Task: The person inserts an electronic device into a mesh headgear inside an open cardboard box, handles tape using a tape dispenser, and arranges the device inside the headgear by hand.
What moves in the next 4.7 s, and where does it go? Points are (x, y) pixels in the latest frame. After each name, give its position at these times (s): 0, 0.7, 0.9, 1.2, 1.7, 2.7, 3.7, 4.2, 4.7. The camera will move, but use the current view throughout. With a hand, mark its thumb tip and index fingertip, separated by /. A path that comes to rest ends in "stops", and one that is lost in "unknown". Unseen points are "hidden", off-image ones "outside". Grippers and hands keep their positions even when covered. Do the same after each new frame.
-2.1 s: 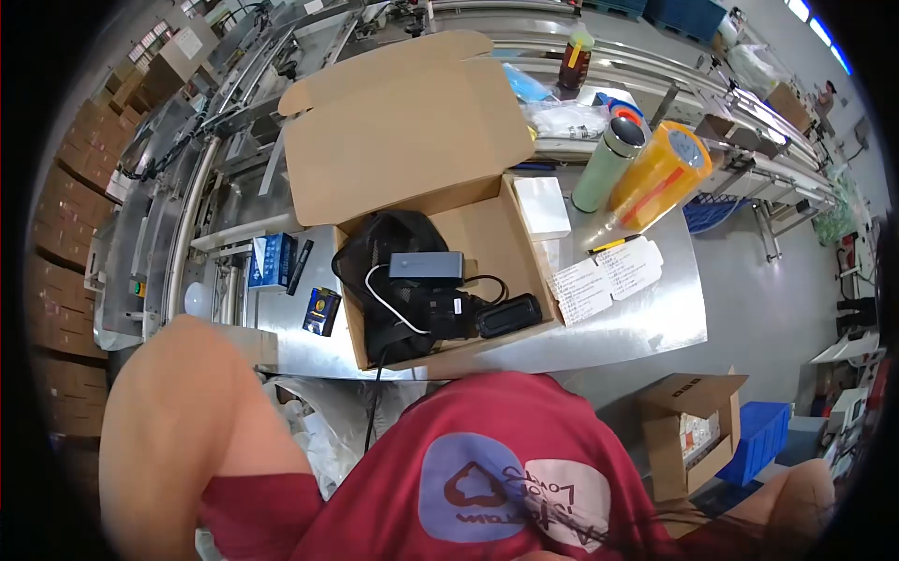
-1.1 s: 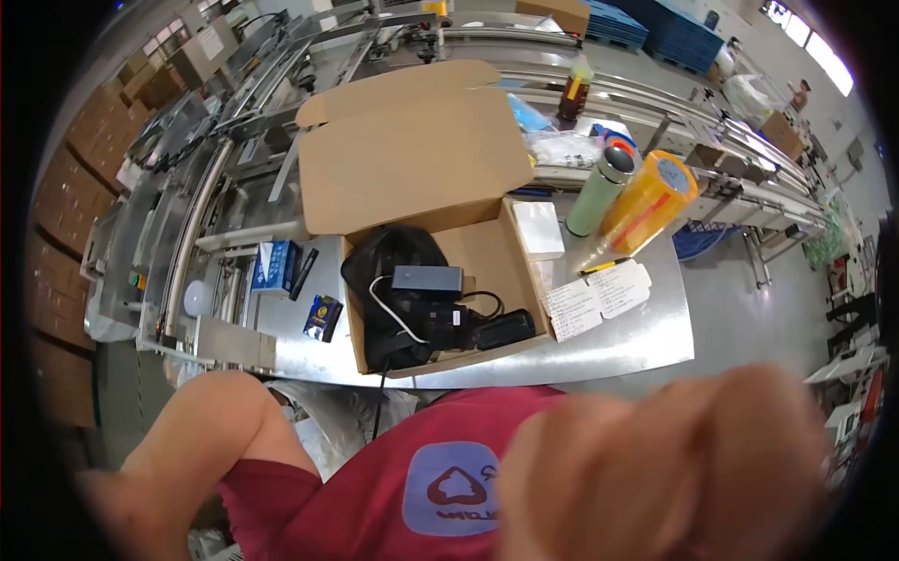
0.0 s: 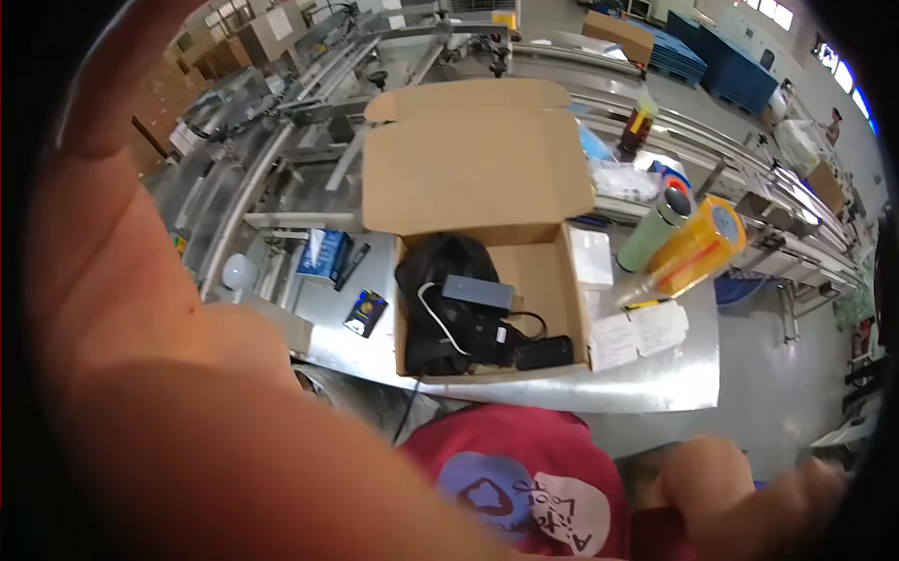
black mesh headgear: (442, 292) (442, 292) (442, 292) (442, 292) (445, 310) (441, 287) (451, 269) (451, 269) (435, 298)
gray-blue power bank: (478, 293) (478, 293) (478, 293) (478, 293) (478, 293) (478, 293) (478, 296) (481, 297) (428, 307)
black electronic device with cables: (492, 341) (492, 341) (492, 341) (488, 340) (509, 288) (482, 286) (417, 323) (406, 309) (391, 321)
left hand: (301, 363)/(170, 214) (376, 255)/(373, 201) (412, 318)/(401, 285) (437, 315)/(426, 305) (423, 311)/(424, 295) (425, 307)/(425, 284) (414, 314)/(417, 290) (407, 300)/(420, 280) (391, 310)/(407, 290)
right hand: (727, 520)/(742, 515) (657, 360)/(659, 340) (540, 354)/(542, 329) (487, 364)/(500, 323) (501, 308)/(521, 289) (492, 283)/(486, 289) (497, 320)/(500, 285) (489, 287)/(475, 276) (451, 300)/(425, 280)

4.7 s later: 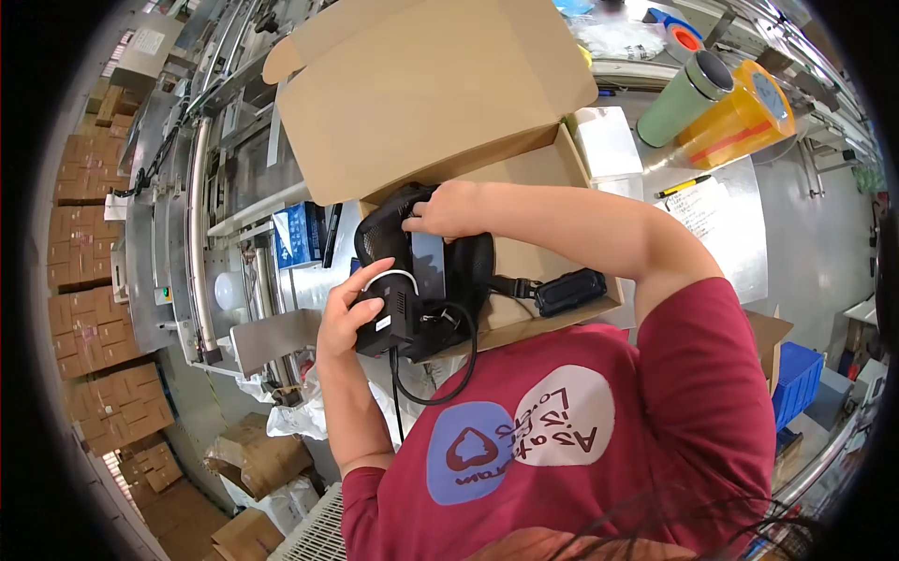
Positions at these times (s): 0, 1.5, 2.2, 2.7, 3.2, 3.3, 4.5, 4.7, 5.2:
black mesh headgear: (428, 259) (441, 255) (442, 260) (445, 260) (467, 257) (466, 257) (460, 256) stops
gray-blue power bank: (427, 259) (449, 258) (455, 261) (452, 255) (458, 237) (458, 237) (474, 236) stops
black electronic device with cables: (386, 314) (401, 321) (403, 326) (405, 325) (403, 327) stops
left hand: (380, 307)/(392, 264) (392, 306)/(398, 269) (395, 312)/(400, 274) (397, 312)/(400, 271) (398, 315)/(400, 272) (399, 314)/(403, 276) (400, 311)/(406, 279) stops
right hand: (450, 241)/(412, 228) (474, 263)/(452, 242) (488, 265)/(447, 244) (479, 261)/(454, 238) (481, 241)/(470, 210) (481, 241)/(474, 211) (463, 255)/(466, 216) (458, 254)/(465, 216) (442, 239)/(468, 222)

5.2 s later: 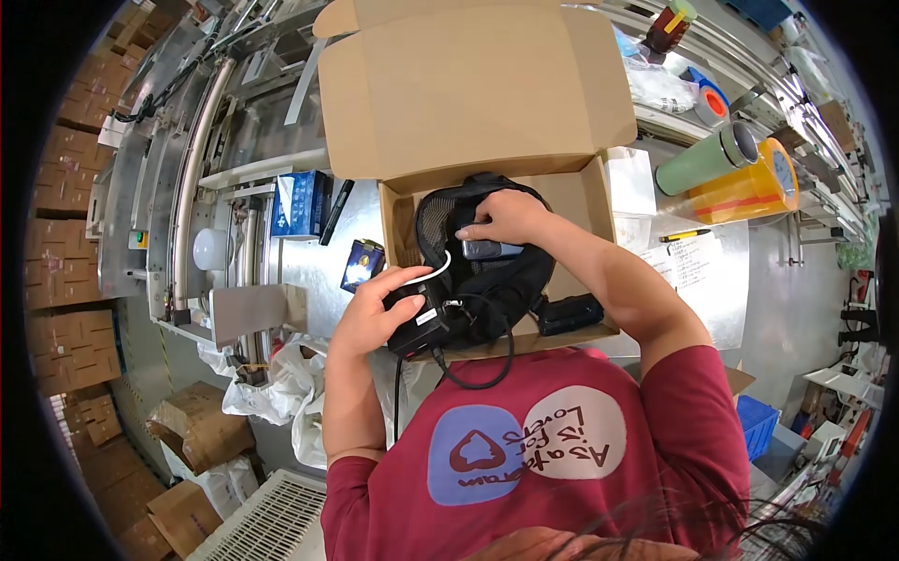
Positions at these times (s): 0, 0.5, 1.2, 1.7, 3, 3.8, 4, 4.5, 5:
black electronic device with cables: (419, 317) (445, 317) (439, 321) (439, 321) (452, 315) stops
left hand: (419, 304)/(427, 272) (460, 295)/(475, 253) (435, 298)/(436, 256) (435, 298)/(432, 256) (456, 293)/(471, 259) stops
right hand: (462, 240)/(485, 229) (463, 228)/(488, 233) (482, 234)/(480, 226) (475, 239)/(479, 224) (470, 239)/(479, 224) (486, 218)/(481, 209) (498, 259)/(487, 240) (498, 274)/(493, 236) (506, 272)/(499, 233)

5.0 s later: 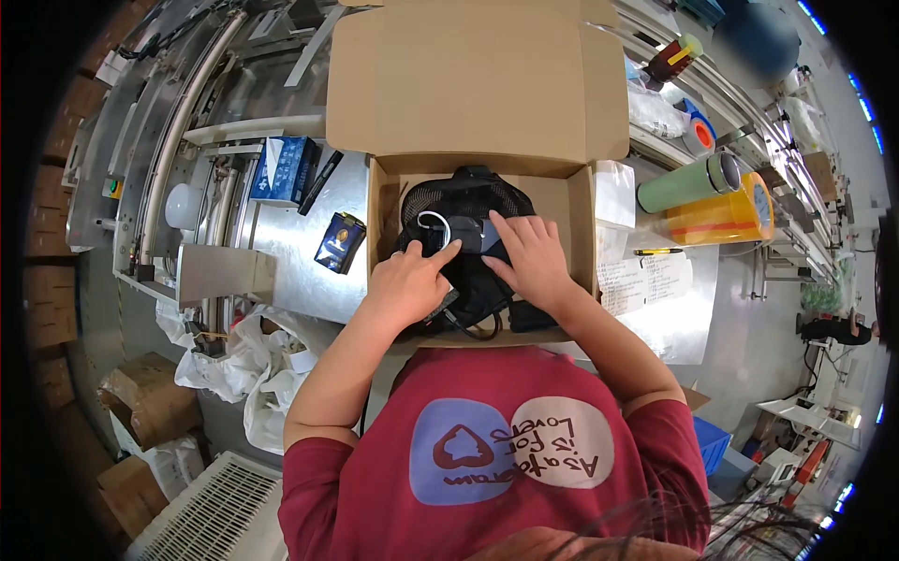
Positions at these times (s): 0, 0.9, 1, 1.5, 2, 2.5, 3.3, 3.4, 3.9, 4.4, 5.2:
left hand: (435, 277)/(455, 244) (438, 278)/(457, 244) (439, 279)/(457, 243) (443, 278)/(460, 218) (446, 279)/(455, 220) (447, 277)/(448, 215) (427, 275)/(416, 203) (428, 274)/(415, 205) (438, 268)/(443, 214) (467, 262)/(484, 233) (583, 309)/(598, 290)
right hand: (488, 261)/(488, 222) (474, 263)/(480, 220) (475, 265)/(481, 222) (476, 268)/(482, 222) (472, 276)/(474, 235) (468, 267)/(482, 221) (505, 252)/(506, 221) (514, 261)/(514, 234) (566, 322)/(568, 301) (611, 345)/(614, 327) (784, 285)/(779, 283)

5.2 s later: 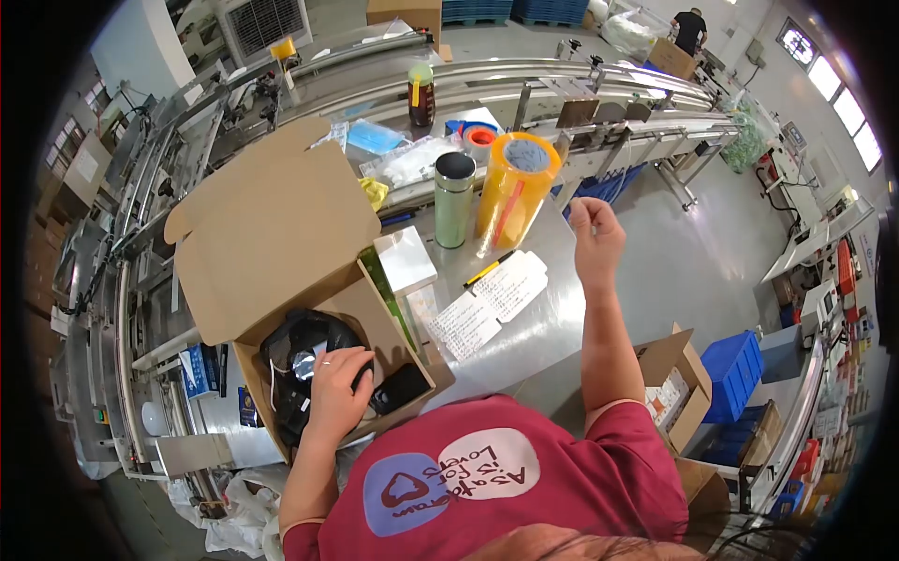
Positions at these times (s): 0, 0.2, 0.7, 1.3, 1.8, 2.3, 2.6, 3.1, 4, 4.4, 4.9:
blue and orange tape dispenser: (475, 136) (475, 136) (475, 136) (475, 136) (475, 136) (475, 136) (475, 136) (475, 136) (585, 53) (433, 367) (361, 383)
left hand: (368, 377)/(370, 356) (405, 382)/(408, 358) (412, 400)/(419, 382) (269, 409)/(258, 398) (280, 416)/(257, 388) (278, 414)/(256, 391) (279, 406)/(257, 380) (343, 338)/(328, 306) (343, 291)/(333, 263) (359, 287)/(426, 274) (341, 383)/(339, 372)
right hand: (574, 206)/(573, 208) (575, 201)/(572, 202) (504, 274)/(506, 282) (431, 345)/(427, 336) (371, 369)/(366, 356) (425, 352)/(425, 339) (561, 244)/(558, 240) (535, 121)/(535, 118) (601, 76)/(597, 76) (441, 342)/(434, 342) (429, 341)/(422, 345)

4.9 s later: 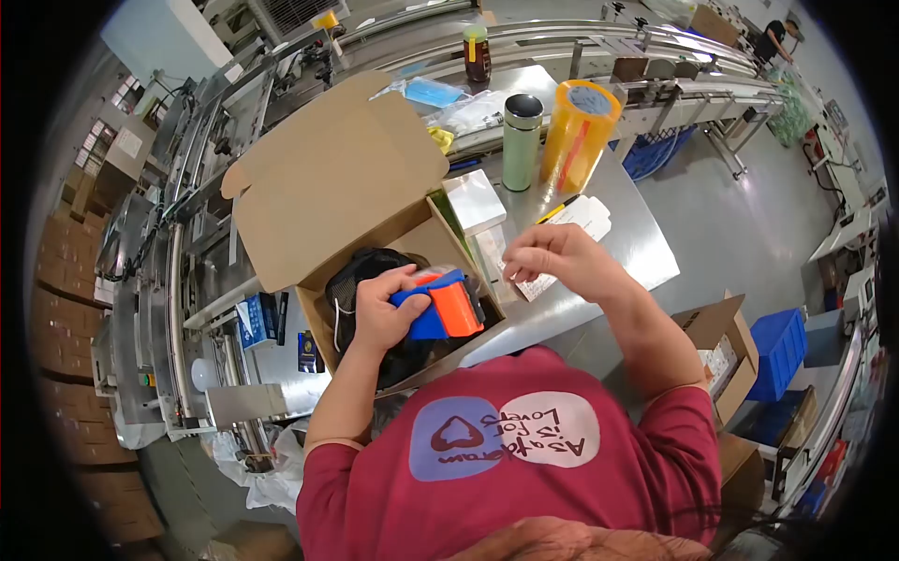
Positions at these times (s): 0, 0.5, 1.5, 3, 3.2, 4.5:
blue and orange tape dispenser: (440, 303) (420, 278) (432, 288) (426, 286) (421, 286) (367, 287)
left hand: (423, 296)/(417, 294) (433, 295)/(393, 287) (430, 288)/(404, 290) (401, 286)/(414, 283) (399, 283)/(407, 282) (309, 273)/(341, 249)
right hand: (514, 252)/(505, 261) (468, 264)/(474, 277) (481, 265)/(485, 265) (468, 245)/(470, 250) (473, 246)/(475, 249) (475, 248)/(468, 226)

